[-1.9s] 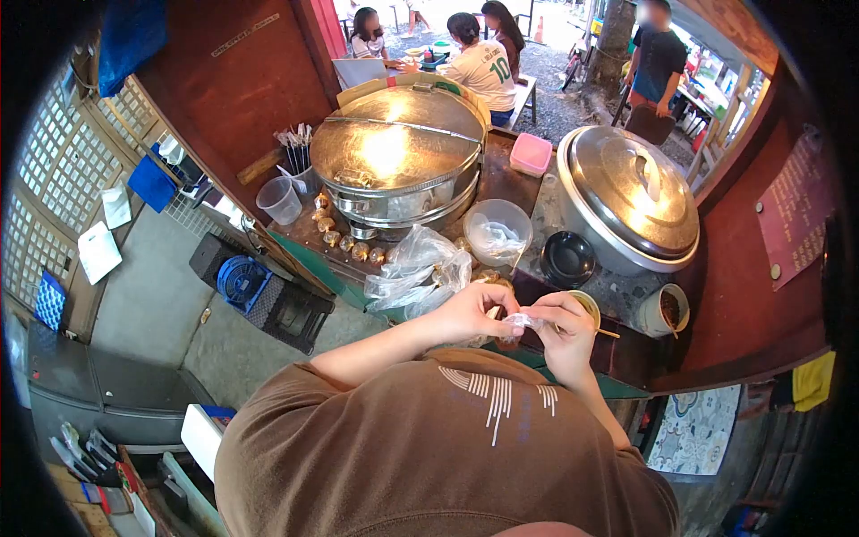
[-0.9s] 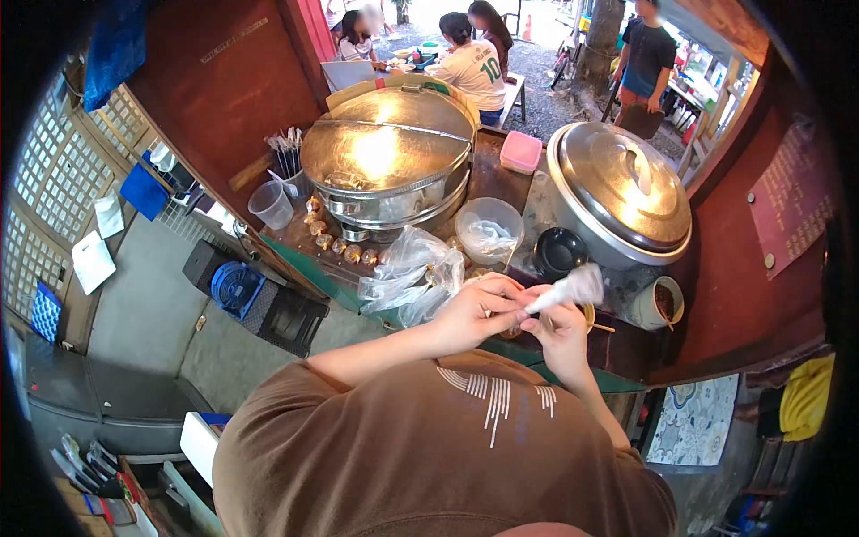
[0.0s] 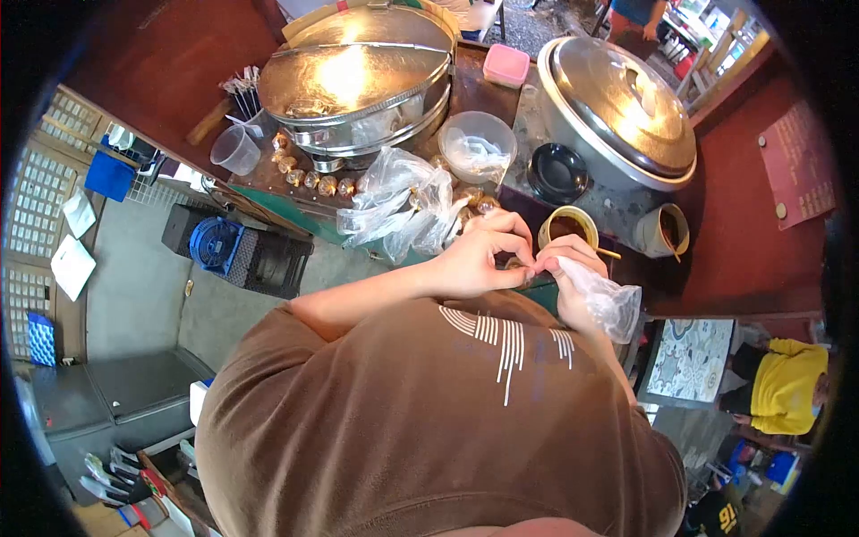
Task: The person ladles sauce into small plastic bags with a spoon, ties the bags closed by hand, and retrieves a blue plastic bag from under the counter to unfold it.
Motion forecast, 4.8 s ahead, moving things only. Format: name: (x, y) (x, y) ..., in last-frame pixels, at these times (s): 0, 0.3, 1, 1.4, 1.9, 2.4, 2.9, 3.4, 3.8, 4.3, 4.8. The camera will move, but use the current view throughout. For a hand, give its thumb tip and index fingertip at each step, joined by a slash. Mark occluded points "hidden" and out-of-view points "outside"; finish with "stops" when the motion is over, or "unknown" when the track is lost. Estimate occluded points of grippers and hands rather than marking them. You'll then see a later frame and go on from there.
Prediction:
small clear plastic sauce bag, knotted: (591, 290) (550, 277) (447, 211) hidden hidden hidden hidden hidden hidden hidden hidden
small clear plastic bag: (475, 154) (475, 154) (475, 154) (496, 162) (482, 154) (506, 239) (502, 254) (507, 217) (471, 258) (466, 238) (469, 245)
left hand: (526, 280)/(526, 273) (501, 269)/(498, 259) (453, 199)/(459, 187) (488, 179)/(502, 151) (489, 166)/(481, 166) (534, 203)/(534, 202) (528, 216)/(522, 212) (475, 213)/(482, 209) (454, 245)/(456, 226) (445, 215)/(447, 213) (454, 202)/(451, 210)
right hand: (542, 268)/(540, 267) (518, 262)/(513, 259) (544, 244)/(544, 235) (561, 269)/(561, 264) (563, 268)/(564, 263) (525, 227)/(538, 226) (509, 234)/(522, 213) (551, 204)/(563, 195) (486, 248)/(481, 242) (484, 226)/(507, 225) (490, 226)/(497, 226)

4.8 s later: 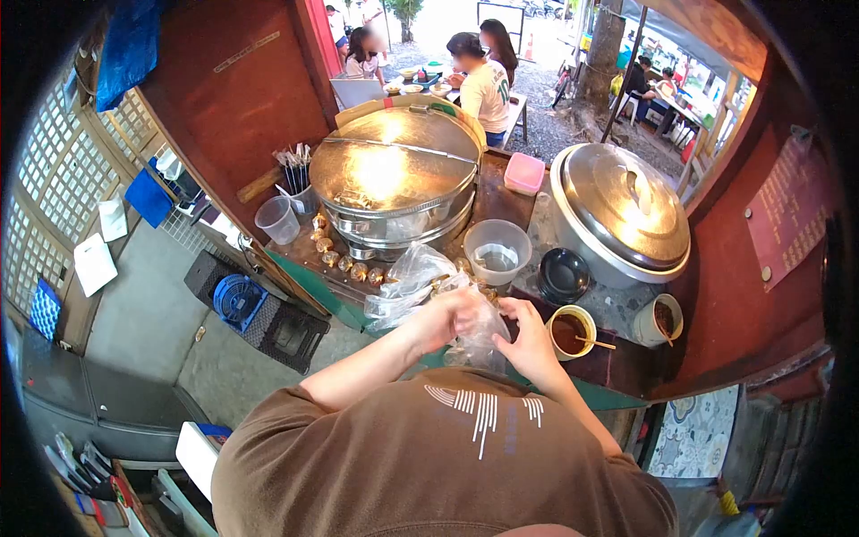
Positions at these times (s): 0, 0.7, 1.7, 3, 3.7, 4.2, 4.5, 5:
small clear plastic bag: (481, 336) (485, 325) (503, 303) (510, 303) (509, 315) (502, 347) (509, 340) (511, 329)
left hand: (471, 298)/(468, 305) (482, 318)/(480, 300) (481, 295)/(483, 275) (470, 297)/(480, 288) (492, 326)/(494, 304) (509, 317)/(531, 292) (514, 317)/(527, 296) (517, 312)/(522, 304)
right hand: (499, 320)/(505, 321) (512, 326)/(518, 325) (526, 315)/(532, 311) (544, 307)/(548, 302) (532, 304)/(536, 296) (518, 327)/(523, 315) (530, 326)/(533, 311) (532, 325)/(533, 307)

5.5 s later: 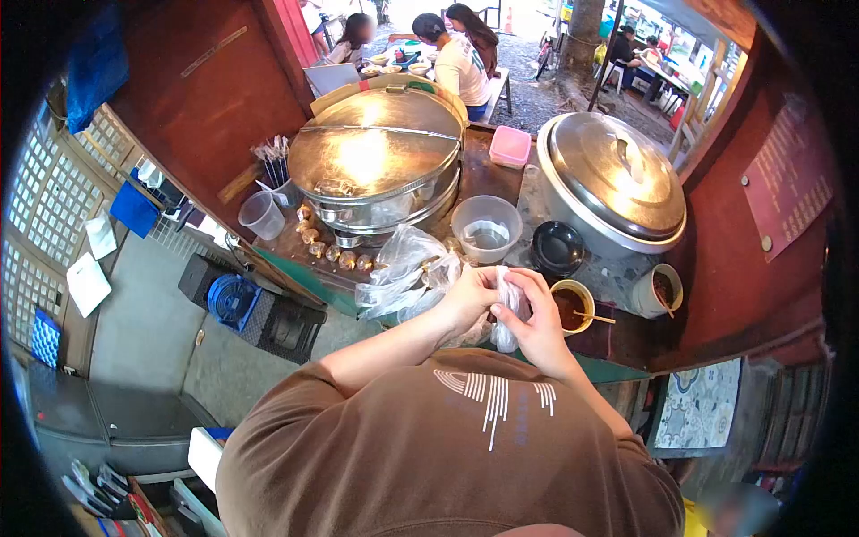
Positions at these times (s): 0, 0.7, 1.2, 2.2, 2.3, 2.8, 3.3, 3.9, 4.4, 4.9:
left hand: (513, 297)/(521, 281) (502, 280)/(512, 266) (505, 287)/(514, 271) (517, 304)/(529, 287) (517, 305)/(530, 288) (518, 305)/(532, 291) (514, 284)/(526, 276) (512, 280)/(527, 281) (520, 291)/(532, 286) (522, 289)/(536, 288)
right hand: (497, 310)/(508, 279) (509, 311)/(523, 283) (513, 303)/(519, 288) (507, 319)/(517, 305) (519, 315)/(523, 304) (521, 314)/(521, 307) (600, 303)/(615, 284) (595, 307)/(593, 302) (594, 307)/(595, 306) (600, 311)/(600, 308)

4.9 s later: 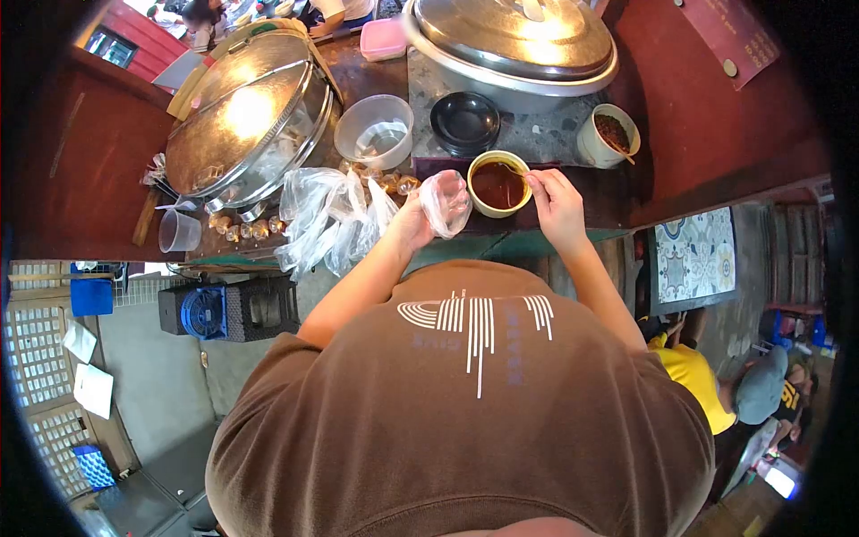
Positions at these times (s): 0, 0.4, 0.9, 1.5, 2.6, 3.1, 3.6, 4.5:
long-handled gold spoon: (517, 172) (507, 180) (505, 183) (507, 189) (521, 201) (521, 191) stops
right hand: (531, 180)/(532, 176) (521, 185)/(519, 183) (529, 188)/(522, 187) (534, 193)/(525, 191) (563, 197)/(548, 201) (569, 192)/(556, 191) stops

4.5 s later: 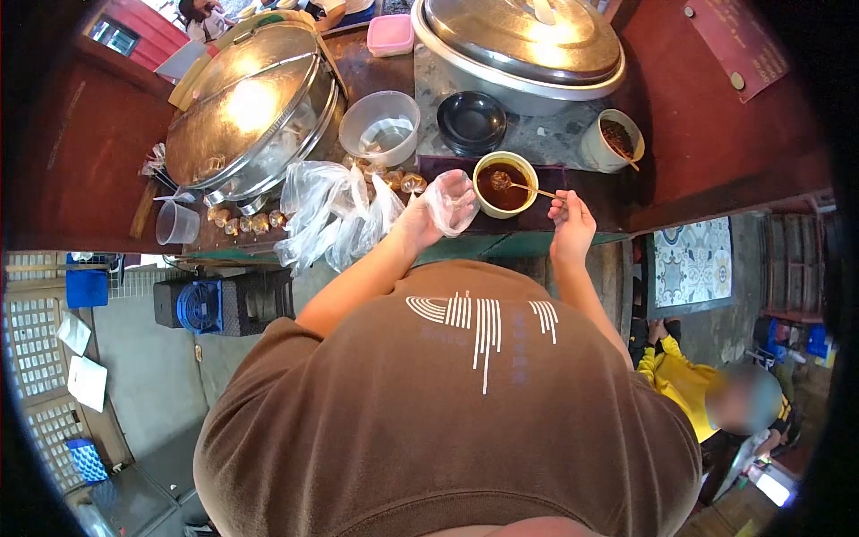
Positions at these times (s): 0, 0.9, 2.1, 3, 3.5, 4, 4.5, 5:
long-handled gold spoon: (528, 188) (471, 207) (514, 193) (503, 185) (490, 190) (518, 180) (516, 194) (520, 190)
right hand: (574, 193)/(561, 194) (483, 227)/(485, 217) (557, 194)/(543, 194) (552, 186)/(539, 184) (534, 192)/(521, 190) (569, 187)/(556, 186) (560, 194)/(546, 195) (567, 194)/(555, 194)

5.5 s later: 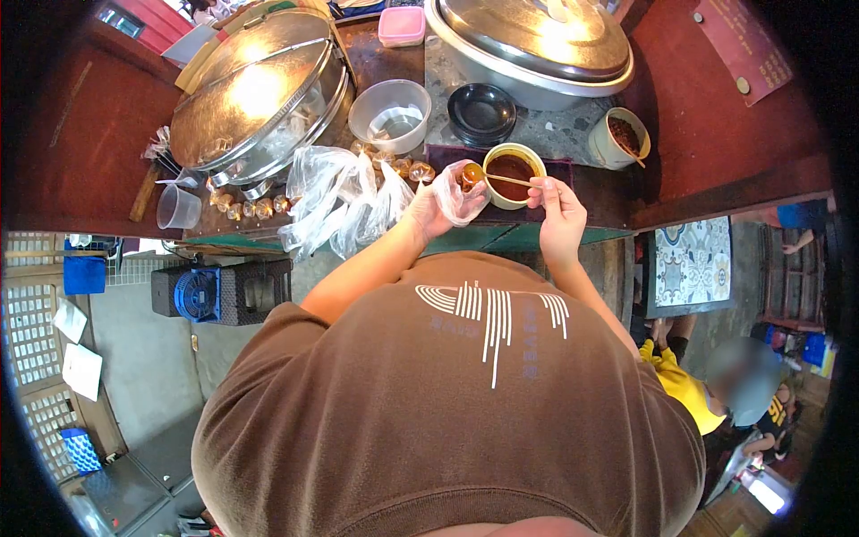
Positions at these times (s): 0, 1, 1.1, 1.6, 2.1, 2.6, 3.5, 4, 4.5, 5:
small clear plastic bag: (460, 193) (460, 193) (461, 192) (460, 193) (461, 192) (460, 194) (460, 193) (458, 191) (426, 176) (392, 179)
long-handled gold spoon: (503, 177) (534, 180) (531, 184) (530, 184) (531, 181) (506, 177) (498, 177) (528, 180) (543, 176) (543, 176)
left hand: (449, 169)/(466, 164) (452, 170)/(467, 164) (452, 171)/(466, 164) (453, 170)/(466, 164) (451, 168)/(467, 165) (450, 168)/(466, 163) (450, 169)/(466, 163) (452, 166)/(467, 165) (403, 149)/(430, 137) (380, 183)/(395, 159)
right hand: (549, 182)/(534, 180) (575, 187)/(563, 185) (569, 189)/(556, 187) (575, 189)/(563, 189) (577, 189)/(565, 187) (553, 179)/(538, 177) (542, 178)/(530, 175) (556, 178)/(549, 180) (460, 178)/(432, 201) (426, 152)/(412, 160)

